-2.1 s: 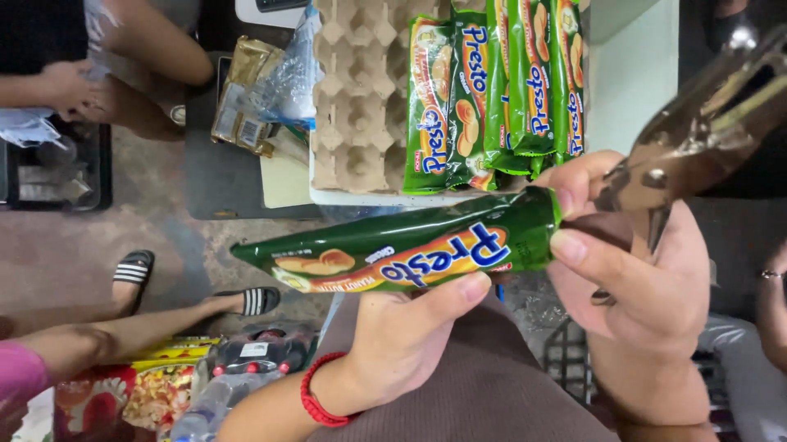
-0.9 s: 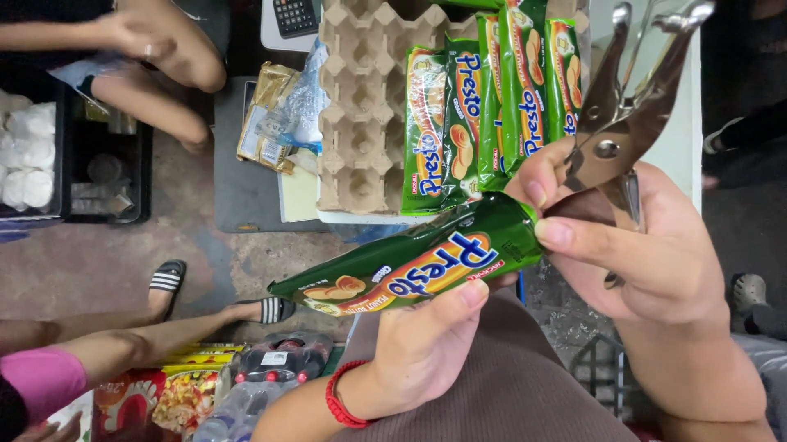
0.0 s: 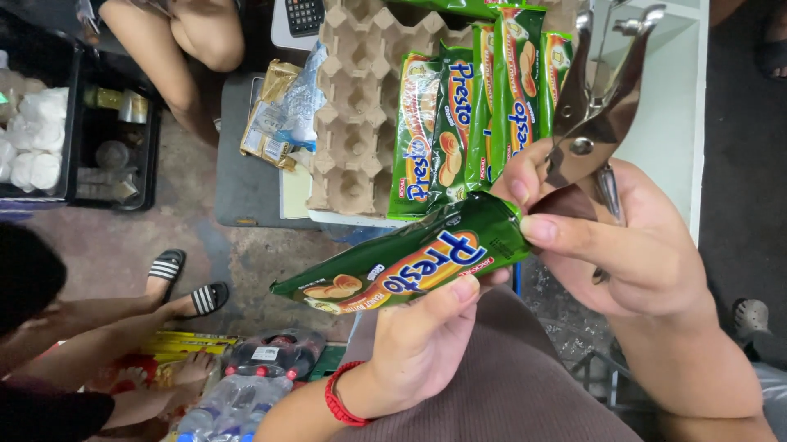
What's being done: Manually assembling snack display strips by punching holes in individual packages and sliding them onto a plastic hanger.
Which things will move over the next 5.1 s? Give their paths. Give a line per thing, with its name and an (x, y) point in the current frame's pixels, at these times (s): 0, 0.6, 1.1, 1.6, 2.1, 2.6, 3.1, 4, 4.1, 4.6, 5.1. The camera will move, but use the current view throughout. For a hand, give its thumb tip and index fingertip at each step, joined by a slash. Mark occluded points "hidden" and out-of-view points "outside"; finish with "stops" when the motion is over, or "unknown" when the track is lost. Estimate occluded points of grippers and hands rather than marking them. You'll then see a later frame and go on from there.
metal hole punch: (582, 146) (782, 152) (783, 221) (777, 182) (563, 147) (540, 121) (611, 158) (542, 229) (543, 229) (542, 228) (520, 226)
green Presto snack packet: (408, 258) (391, 128) (395, 110) stops
green Presto snack packet: hidden outside outside outside (540, 97) (520, 82) (508, 84) (531, 106) (529, 109) (532, 111) (531, 98)
left hand: (472, 280)/(477, 229) (379, 189)/(391, 160) outside outside (449, 187)/(448, 165) (440, 170)/(445, 181) (473, 172)/(479, 171) (516, 191)/(515, 195) (514, 191)/(515, 195) (516, 189)/(519, 193) (535, 152)/(504, 121)
right hand: (535, 228)/(527, 200) (742, 189)/(731, 166) (747, 237)/(743, 221) (723, 229)/(705, 182) (552, 186)/(507, 138) (538, 170)/(501, 134) (576, 198)/(552, 181) (503, 273)/(505, 255) (504, 271)/(506, 256) (506, 263)/(510, 260) (481, 259)/(501, 264)

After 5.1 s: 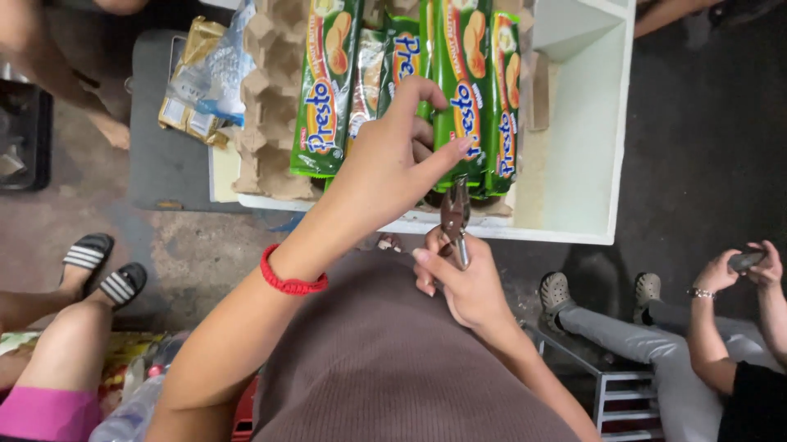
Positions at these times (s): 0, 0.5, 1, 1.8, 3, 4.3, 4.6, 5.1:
metal hole punch: (455, 219) (462, 219) (447, 228) (555, 239) (376, 236) (475, 178) (500, 226) (443, 240)
green Presto snack packet: (465, 88) (463, 81) (453, 89) (413, 51) stops
green Presto snack packet: outside outside outside outside (288, 195) (365, 119) (351, 113) (363, 112)
left hand: (468, 145)/(438, 111) (486, 317)/(423, 273) (439, 219)/(412, 157) (325, 90)/(303, 93) (284, 14)/(239, 39) (408, 194)/(380, 222) (406, 190)/(358, 221) (418, 196)/(383, 223)
right hand: (417, 252)/(437, 257) (417, 244)/(432, 255) (406, 257)/(426, 264) (544, 261)/(519, 249) (410, 231)/(373, 184) (489, 202)/(449, 176) (515, 247)/(470, 236) (459, 260)/(431, 250)

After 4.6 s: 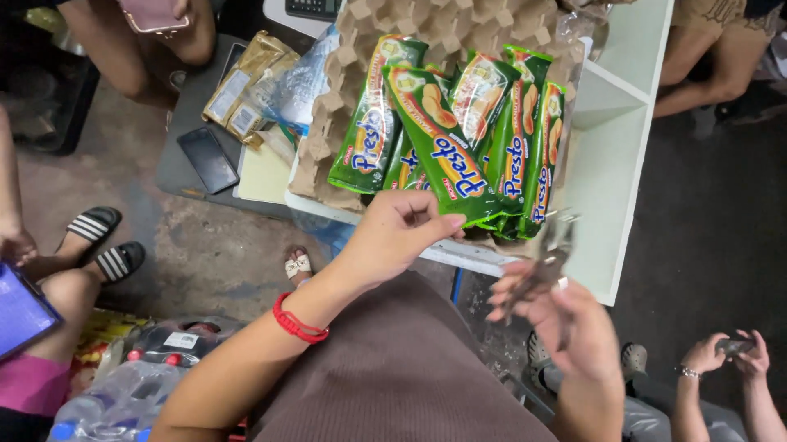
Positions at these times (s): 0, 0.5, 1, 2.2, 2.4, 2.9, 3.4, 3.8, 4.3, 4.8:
metal hole punch: (548, 264) (493, 268) (491, 263) (487, 253) (485, 254) (467, 12) (477, 22) stops
white hanger hook: hidden hidden hidden hidden hidden outside outside outside (522, 307) (662, 345)
green Presto snack packet: (445, 145) (450, 146) (450, 146) (450, 140) (436, 122) (414, 116) stops
left hand: (462, 218)/(415, 238) (472, 225)/(437, 244) (474, 224)/(437, 241) (476, 218)/(455, 240) (446, 195)/(427, 223) (384, 167)/(362, 197) (336, 167)/(323, 176) (299, 131)/(305, 126) (395, 183)/(374, 231) (459, 292)/(479, 251)
right hand: (551, 288)/(506, 271) (496, 291)/(467, 277) (494, 285)/(465, 279) (489, 276)/(466, 281) (501, 278)/(475, 273) (464, 34)/outside outside outside (453, 275)/(480, 240) (734, 375)/(711, 367)

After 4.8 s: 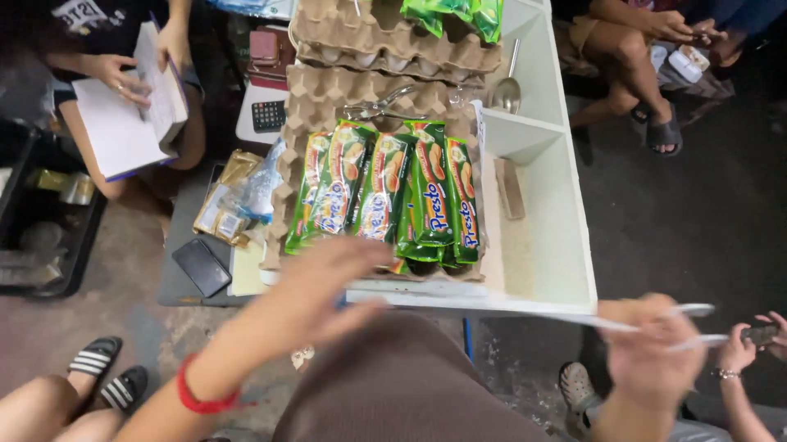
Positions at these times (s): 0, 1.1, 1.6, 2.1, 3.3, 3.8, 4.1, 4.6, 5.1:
white hanger hook: (566, 317) (443, 249) (354, 247) (284, 246) (222, 293) (493, 250) (479, 271) (459, 253) (453, 227)
green Presto snack packet: (382, 190) (368, 179) (262, 194) (145, 205) (397, 301) (553, 314) (533, 331) (511, 325) (509, 310)
green Presto snack packet: (341, 182) (341, 182) (341, 182) (341, 182) (341, 182) (341, 182) (345, 180) (344, 175) (364, 182)
left hand: (386, 310)/(398, 275) (342, 129)/(345, 112) (180, 158)/(178, 139) (60, 242)/(39, 234) (392, 353)/(379, 330) (304, 243)/(318, 240) (321, 243)/(338, 229) (343, 157)/(346, 148) (341, 130)/(345, 124)
right hand: (641, 330)/(627, 330) (544, 397)/(546, 344) (491, 360)/(496, 306) (441, 292)/(432, 255) (439, 327)/(398, 275) (649, 333)/(613, 270) (608, 324)/(570, 292) (561, 329)/(548, 292) (568, 335)/(563, 288)

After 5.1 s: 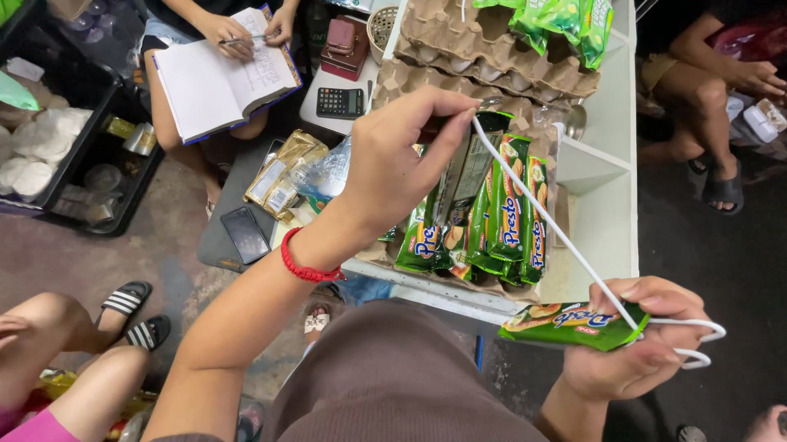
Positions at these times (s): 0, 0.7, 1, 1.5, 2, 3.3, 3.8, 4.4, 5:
white hanger hook: (556, 228) (584, 238) (565, 239) (521, 233) (493, 186) (607, 247) (531, 222) (554, 226) (523, 195)
green Presto snack packet: (391, 173) (391, 173) (391, 173) (391, 173) (391, 173) (395, 175) (430, 172) (450, 177) (506, 239)
green Presto snack packet: (573, 324) (607, 336) (599, 330) (549, 332) (604, 275) (636, 348) (575, 318) (593, 323) (565, 295)
green Presto snack packet: (465, 172) (475, 176) (481, 174) (470, 190) (584, 273) (627, 315) (574, 290) (591, 295) (569, 271)
left hand: (466, 117)/(471, 112) (490, 125)/(494, 123) (478, 119)/(483, 120) (468, 134)/(476, 127) (582, 317)/(597, 277) (370, 217)/(372, 211) (431, 127)/(436, 121) (451, 131)/(462, 121) (526, 214)/(536, 208)
right hand: (658, 354)/(644, 311) (692, 378)/(690, 328) (653, 383)/(669, 340) (562, 362)/(582, 332) (638, 300)/(605, 248) (768, 336)/(724, 299) (651, 324)/(632, 291) (701, 326)/(661, 296) (616, 297)/(610, 263)

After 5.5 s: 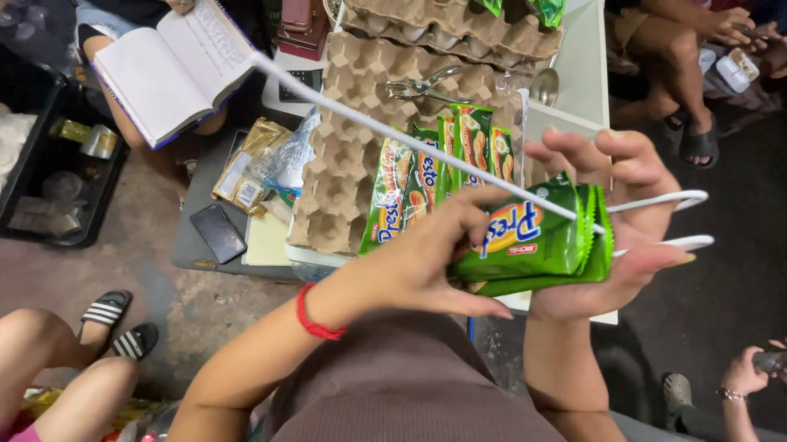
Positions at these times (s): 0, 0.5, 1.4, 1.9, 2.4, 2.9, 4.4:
white hanger hook: (437, 153) (675, 168) (533, 234) (538, 205) (549, 219) (482, 194) hidden
green Presto snack packet: (516, 233) (642, 265) (547, 286) (539, 262) (546, 271) (490, 247) hidden
green Presto snack packet: (547, 276) (659, 306) (572, 324) (573, 309) (577, 322) (512, 297) hidden
green Presto snack packet: (541, 264) (652, 294) (562, 311) (559, 292) (562, 303) (502, 279) hidden
green Presto snack packet: (423, 178) (423, 178) (401, 131) (421, 126) (420, 148) (455, 190) hidden
left hand: (500, 308)/(474, 248) (417, 297)/(417, 251) (393, 102)/(390, 88) (420, 100)/(429, 78) (422, 119)/(446, 110) (448, 203)/(476, 189) (455, 220)/(466, 220)
right hand: (680, 253)/(617, 176) (782, 261)/(744, 208) (679, 329)/(644, 270) (678, 315)/(656, 251) (686, 327)/(665, 264) (581, 309)/(575, 252) unknown

